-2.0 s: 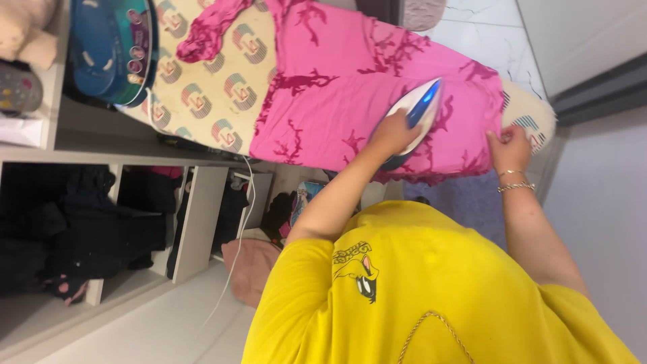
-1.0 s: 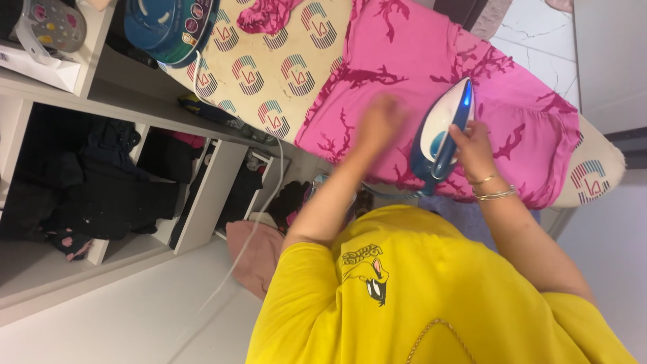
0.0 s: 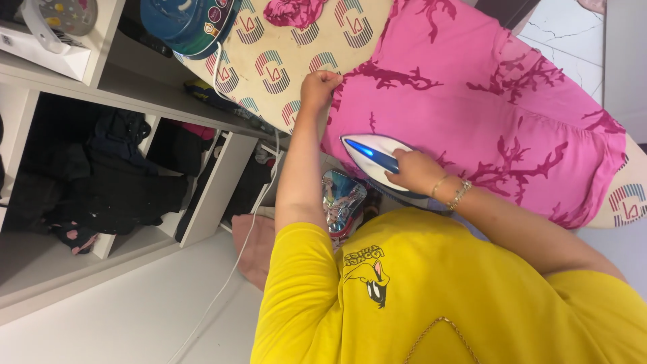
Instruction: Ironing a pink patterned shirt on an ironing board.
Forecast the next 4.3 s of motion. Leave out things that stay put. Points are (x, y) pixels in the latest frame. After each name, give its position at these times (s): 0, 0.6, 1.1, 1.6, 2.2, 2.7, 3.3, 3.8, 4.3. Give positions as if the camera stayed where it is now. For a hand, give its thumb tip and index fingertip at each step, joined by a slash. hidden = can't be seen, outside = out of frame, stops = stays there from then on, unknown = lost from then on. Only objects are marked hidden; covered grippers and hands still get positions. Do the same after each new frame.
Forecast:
blue and white steam iron: (382, 162) (364, 175) (429, 90) (493, 142) (470, 155) (515, 169) (574, 177) (473, 149) (420, 151)
left hand: (342, 79)/(339, 80) (340, 78)/(337, 79) (340, 79)/(338, 81) (338, 81)/(335, 83) (389, 93)/(379, 96) (517, 183)/(507, 172) (588, 191)/(570, 179) (480, 158)/(467, 152) (419, 158)/(415, 151)
right hand: (388, 170)/(398, 159) (368, 191)/(372, 175) (429, 99)/(439, 94) (498, 154)/(507, 147) (467, 156)/(469, 165) (584, 194)/(607, 197) (597, 192)/(603, 199) (588, 188)/(605, 195) (603, 190)/(618, 196)

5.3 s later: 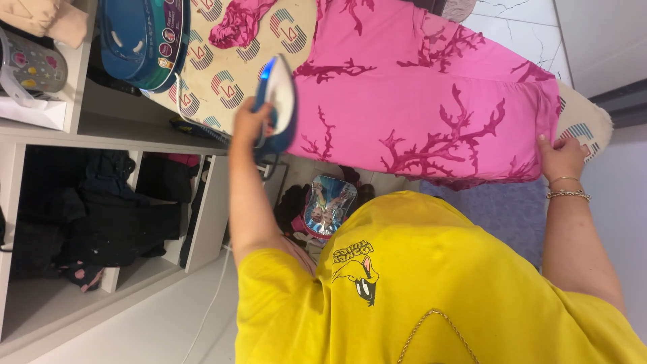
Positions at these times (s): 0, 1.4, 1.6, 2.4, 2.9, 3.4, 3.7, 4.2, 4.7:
blue and white steam iron: (275, 105) (245, 77) (245, 77) (238, 77) (329, 100) (468, 106) (512, 123) (297, 95) (325, 71)
pink coral-patterned shirt: (420, 101) (424, 98) (427, 90) (415, 90) (425, 89) (415, 93) (423, 85) stops
left hand: (272, 104)/(266, 102) (313, 68)/(297, 54) (306, 108)/(295, 106) (227, 71)/(208, 66) (323, 98)/(315, 98) (484, 111)/(467, 99) (534, 126)/(509, 119) (302, 87)/(295, 94) (332, 62)/(324, 71)
right hand: (541, 138)/(556, 146) (561, 120)/(578, 124) (550, 134)/(563, 141) (426, 175)/(422, 156) (503, 140)/(530, 126) (541, 130)/(557, 130) (538, 133)/(559, 116) (508, 126)/(545, 99) (507, 129)/(545, 103)

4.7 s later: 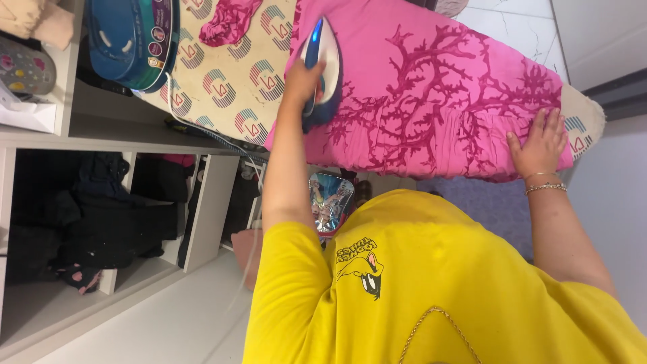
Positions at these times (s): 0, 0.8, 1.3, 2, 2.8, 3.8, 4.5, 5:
blue and white steam iron: (318, 75) (361, 86) (441, 136) (328, 100) (503, 87) (281, 89) (182, 47) (182, 47)
pink coral-patterned shirt: (425, 96) (425, 96) (425, 96) (425, 96) (425, 96) (425, 96) (390, 84) (404, 79)
left hand: (325, 66)/(317, 74) (363, 85)/(350, 80) (438, 145)/(422, 124) (327, 99)/(321, 97) (502, 94)/(486, 88) (291, 89)/(281, 90) (280, 69)/(259, 56) unknown
right hand: (506, 133)/(545, 106) (437, 157)/(451, 153) (470, 165)/(482, 164) (469, 150)/(480, 150) (486, 157)/(512, 134) (478, 155)/(510, 126) (513, 98)/(538, 92) (589, 5)/(585, 3)

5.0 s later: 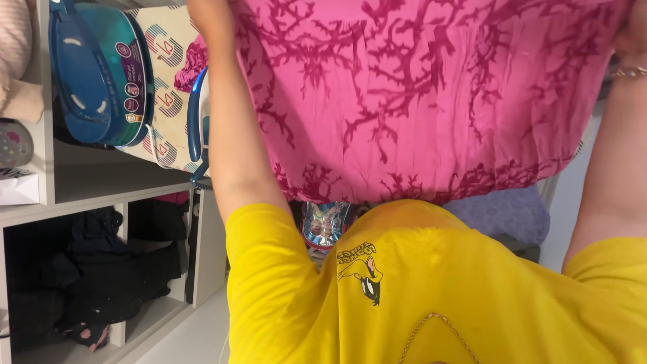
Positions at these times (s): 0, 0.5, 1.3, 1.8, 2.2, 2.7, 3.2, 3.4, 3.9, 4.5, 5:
blue and white steam iron: (200, 119) (200, 119) (200, 119) (236, 117) (368, 126) (471, 132) (312, 122) (380, 129) (253, 136) (240, 118) (395, 116)
pink coral-patterned shirt: (420, 96) (399, 104) (401, 100) (403, 101) (403, 98) (403, 92) (409, 93) (404, 88) stops
right hand: (608, 3)/(603, 1) (547, 121)/(570, 115) (533, 135)/(550, 121) (498, 143)/(521, 123) (543, 118)/(568, 110) (587, 108)/(596, 106) (556, 113)/(580, 98) (469, 115)/(487, 88) (420, 123)/(437, 88) (417, 124)/(433, 90) (425, 114)/(426, 107)

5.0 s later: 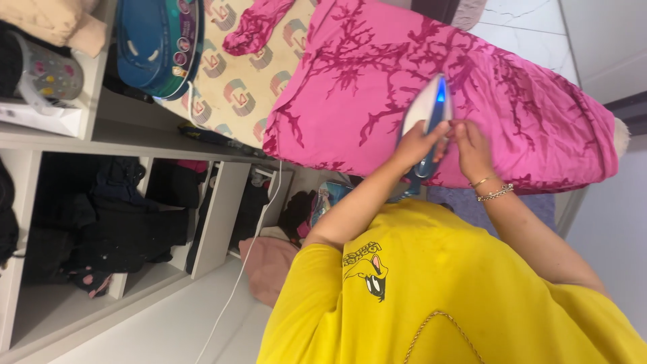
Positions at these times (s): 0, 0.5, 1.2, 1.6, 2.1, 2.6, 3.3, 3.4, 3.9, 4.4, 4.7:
blue and white steam iron: (428, 123) (432, 139) (510, 144) (446, 117) (505, 172) (485, 133) (512, 152) (509, 156) (471, 143) (472, 114) (430, 150)
pink coral-patterned shirt: (435, 101) (450, 104) (427, 109) (431, 95) (413, 96) (412, 97) (412, 96) (412, 99) (422, 108) (410, 100) (410, 100)
left hand: (439, 125)/(434, 128) (289, 113)/(280, 114) (275, 96)/(259, 95) (461, 123)/(443, 120) (509, 184)/(492, 171) (494, 138)/(478, 132) (521, 157)/(501, 144) (517, 162)/(496, 153) (480, 149)/(466, 144) (487, 116)/(467, 112) (437, 161)/(420, 151)
right hand: (454, 128)/(455, 122) (431, 147)/(439, 139) (507, 153)/(514, 153) (468, 113)/(464, 123) (575, 81)/(588, 82) (557, 112)/(568, 115) (553, 101)/(564, 105) (550, 105)/(564, 104) (612, 109)/(614, 114) (601, 123)/(606, 125) (595, 121)/(599, 125)

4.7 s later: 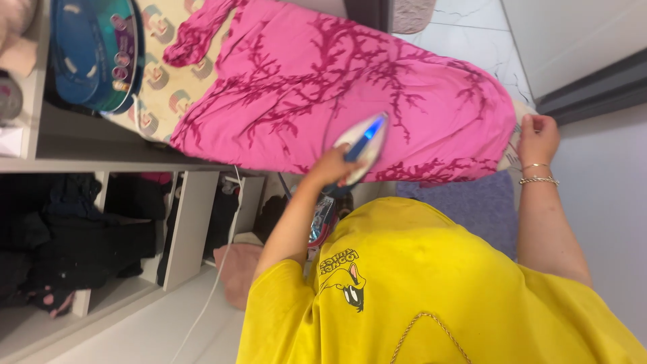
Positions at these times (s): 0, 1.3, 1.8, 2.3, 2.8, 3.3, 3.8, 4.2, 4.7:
blue and white steam iron: (358, 152) (144, 64) (144, 64) (144, 64) (144, 64) (140, 62) (245, 122) (349, 105) (389, 93)
pink coral-patterned shirt: (344, 99) (368, 100) (380, 91) (347, 82) (335, 87) (339, 91) (335, 95) (325, 97) (328, 101)
left hand: (365, 162)/(354, 152) (208, 84)/(205, 75) outside (199, 78)/(185, 64) (155, 101)/(152, 101) (135, 63)/(120, 56) (241, 119)/(232, 118) (355, 110)/(350, 101) (398, 94)/(386, 88)

